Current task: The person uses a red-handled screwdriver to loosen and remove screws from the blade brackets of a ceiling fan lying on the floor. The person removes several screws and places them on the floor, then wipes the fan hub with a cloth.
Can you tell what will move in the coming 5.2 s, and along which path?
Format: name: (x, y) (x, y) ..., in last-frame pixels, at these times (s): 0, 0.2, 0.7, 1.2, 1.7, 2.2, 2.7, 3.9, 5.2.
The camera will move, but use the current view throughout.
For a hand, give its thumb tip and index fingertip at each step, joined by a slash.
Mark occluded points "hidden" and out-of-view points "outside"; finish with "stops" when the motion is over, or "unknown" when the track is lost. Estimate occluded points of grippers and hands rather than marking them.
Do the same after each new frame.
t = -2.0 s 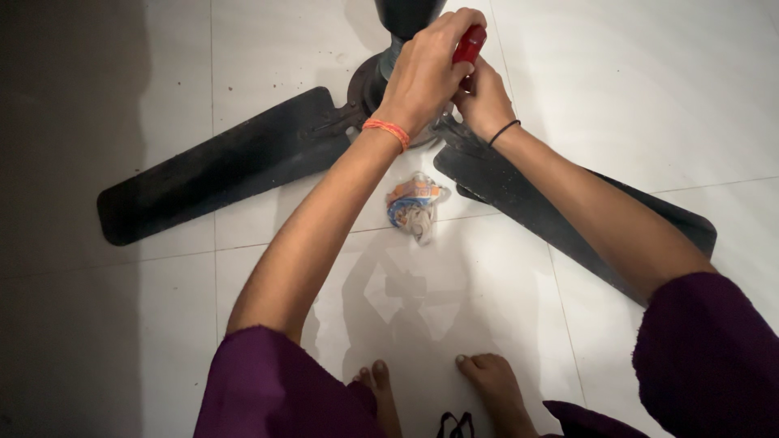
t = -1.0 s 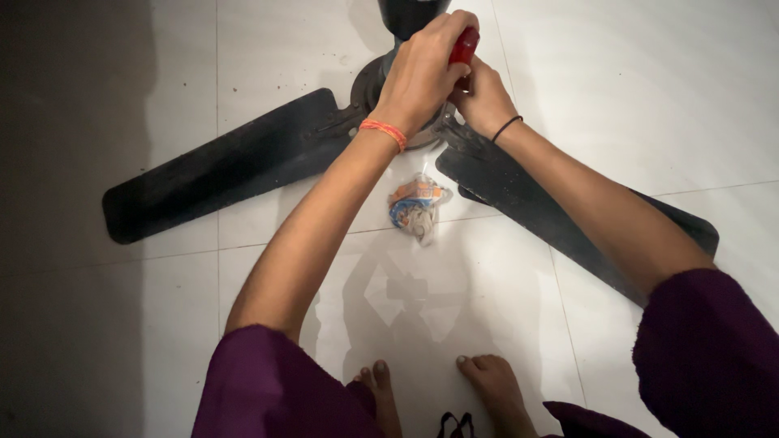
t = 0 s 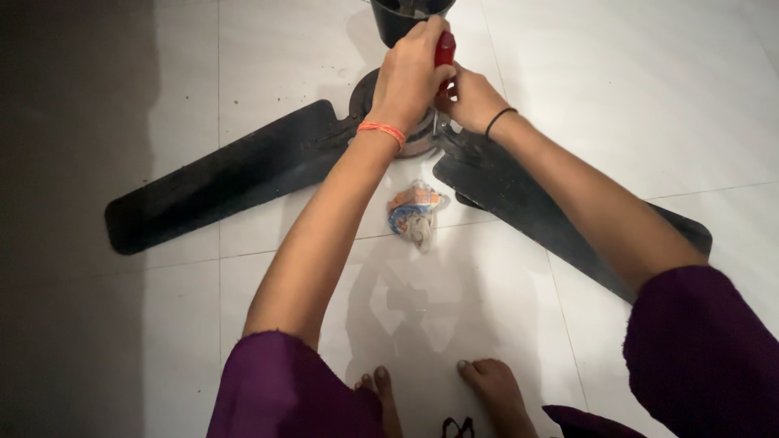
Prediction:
red-handled screwdriver: (444, 66) (435, 77) (429, 100) (454, 78) (449, 84) (453, 84) (451, 82) (452, 88) (447, 90)
left hand: (452, 68)/(444, 30) (435, 75)/(431, 45) (429, 68)/(425, 52) (457, 82)/(459, 55) (452, 91)/(454, 75) (472, 95)/(472, 64) (462, 97)/(460, 77) (452, 104)/(450, 75) (450, 109)/(453, 90)
right hand: (438, 98)/(440, 76) (447, 72)/(445, 55) (429, 65)/(433, 66) (458, 62)/(448, 46) (443, 71)/(436, 60) (464, 73)/(458, 56) (468, 73)/(452, 56) (454, 75)/(449, 65) (455, 82)/(443, 77)

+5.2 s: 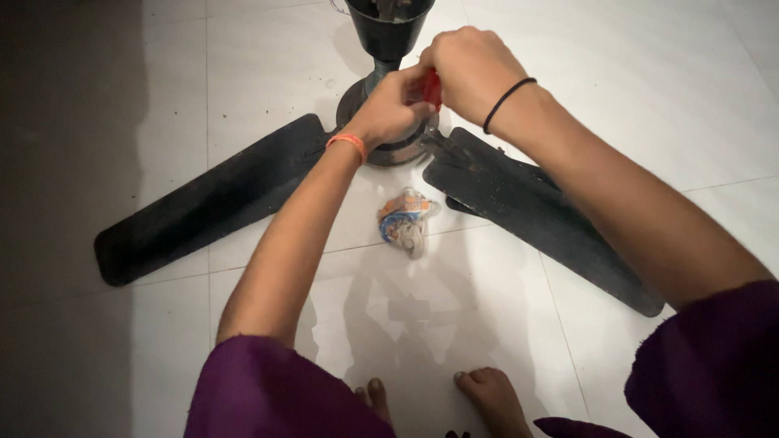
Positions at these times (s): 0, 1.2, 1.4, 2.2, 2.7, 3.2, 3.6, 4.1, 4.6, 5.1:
red-handled screwdriver: (432, 92) (431, 85) (426, 94) (387, 83) (371, 85) (376, 83) (409, 83) (449, 80) (461, 73) (464, 66)
small dark screw: (428, 135) (428, 135) (428, 135) (428, 135) (422, 142) (425, 140) (438, 123) (516, 134) (506, 120) (496, 115)
left hand: (436, 110)/(439, 92) (441, 100)/(445, 81) (443, 109)/(436, 74) (403, 94)/(395, 76) (388, 98)/(379, 84) (393, 95)/(382, 79) (420, 100)/(411, 71) (453, 101)/(446, 75) (464, 94)/(460, 64) (466, 88)/(460, 59)
right hand: (439, 83)/(427, 79) (434, 79)/(429, 71) (426, 78)/(427, 69) (433, 111)/(434, 110) (423, 143)/(439, 139) (433, 138)/(432, 136) (444, 131)/(443, 126) (519, 138)/(518, 139) (508, 128)/(509, 126) (497, 158)/(511, 154)

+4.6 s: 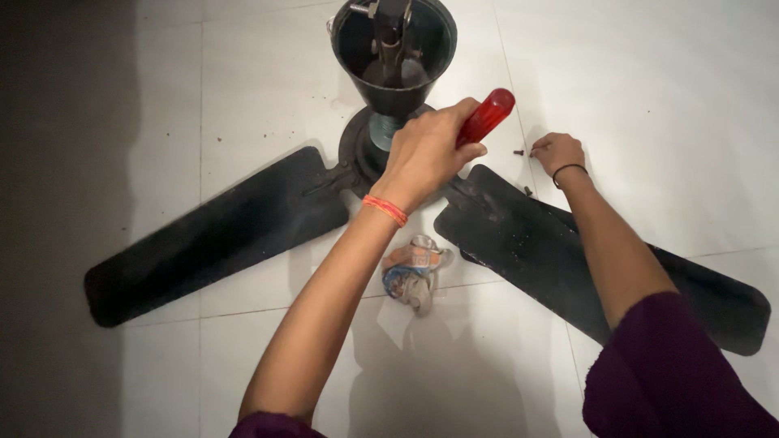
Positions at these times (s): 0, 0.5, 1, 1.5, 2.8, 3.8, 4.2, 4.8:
red-handled screwdriver: (480, 124) (483, 117) (486, 119) (481, 121) (478, 109) (473, 102) (449, 111) (468, 115)
small dark screw: (528, 191) (520, 187) (528, 150) hidden hidden hidden (537, 178) (537, 178)
left hand: (482, 149)/(478, 112) (485, 144)/(479, 107) (488, 147)/(481, 111) (484, 147)/(475, 114) (484, 135)/(476, 105) (487, 128)/(466, 98) (467, 125)/(451, 89) (476, 121)/(474, 86)
right hand: (533, 151)/(534, 149) (518, 187)/(535, 183) (523, 142)/(532, 143) (483, 143)/(488, 137) (466, 145)/(468, 138) (457, 136)/(461, 128) (462, 132)/(460, 110) (467, 95)/(476, 81)

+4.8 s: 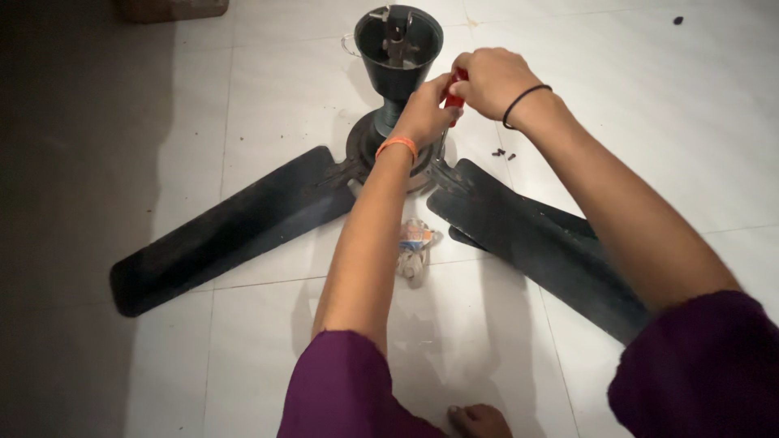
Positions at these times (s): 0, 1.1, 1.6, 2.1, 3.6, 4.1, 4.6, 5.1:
red-handled screwdriver: (454, 106) (448, 99) (450, 102) (452, 104) (468, 89) (461, 91) stops
left hand: (460, 111)/(459, 86) (430, 110)/(430, 69) (400, 74)/(404, 74) unknown
right hand: (453, 87)/(460, 79) (457, 67)/(444, 69) unknown

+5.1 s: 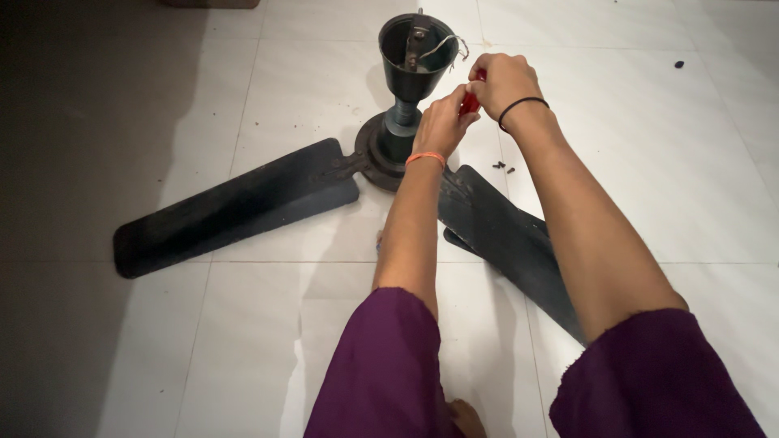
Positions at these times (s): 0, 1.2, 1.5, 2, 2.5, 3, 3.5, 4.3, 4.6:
red-handled screwdriver: (470, 102) (461, 107) (465, 110) (464, 102) (454, 107) (464, 107) stops
left hand: (478, 116)/(468, 95) (471, 120)/(456, 102) (475, 115)/(469, 90) (471, 118)/(460, 87) (466, 119)/(443, 93) (463, 123)/(461, 96) (480, 126)/(464, 105) (474, 128)/(462, 94) (476, 122)/(470, 97)
right hand: (470, 87)/(476, 81) (460, 84)/(463, 75) (470, 87)/(457, 81) (472, 88)/(462, 81) (457, 97)/(474, 83) (474, 83)/(469, 78) (476, 85)/(480, 88) (458, 85)/(467, 79) (473, 90)/(468, 87)

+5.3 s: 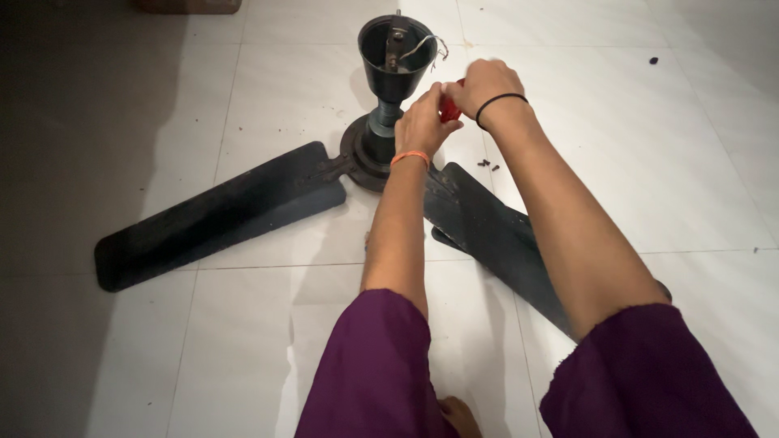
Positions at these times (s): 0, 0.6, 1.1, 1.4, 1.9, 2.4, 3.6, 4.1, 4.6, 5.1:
red-handled screwdriver: (449, 111) (449, 113) (444, 106) (430, 108) (419, 113) (413, 110) (422, 113) (428, 110) (418, 110) (377, 121)
black ceiling fan: (382, 147) (382, 147) (382, 147) (382, 147) (382, 147) (382, 147) (374, 140) (372, 135) (368, 128) (370, 137)
black fan blade: (515, 254) (515, 254) (515, 254) (515, 254) (515, 254) (515, 254) (515, 254) (515, 254) (515, 254) (499, 242)
small dark screw: hidden hidden hidden (426, 161) hidden hidden (437, 156) (488, 157) (482, 153) (481, 158)
left hand: (460, 126)/(447, 103) (463, 126)/(446, 97) (444, 124)/(440, 101) (432, 126)/(426, 88) (429, 124)/(421, 95) (421, 121)/(412, 107) (429, 124)/(426, 108) (435, 122)/(435, 93) (428, 120)/(425, 106) (384, 135)/(377, 123)
right hand: (450, 90)/(466, 93) (449, 86)/(454, 92) (441, 66)/(444, 66) (457, 112)/(460, 112) (434, 143)/(437, 143) (442, 143)/(442, 142) (441, 156)/(442, 157) (493, 156)/(494, 162) (482, 155)/(483, 152) (436, 207)/(437, 168)

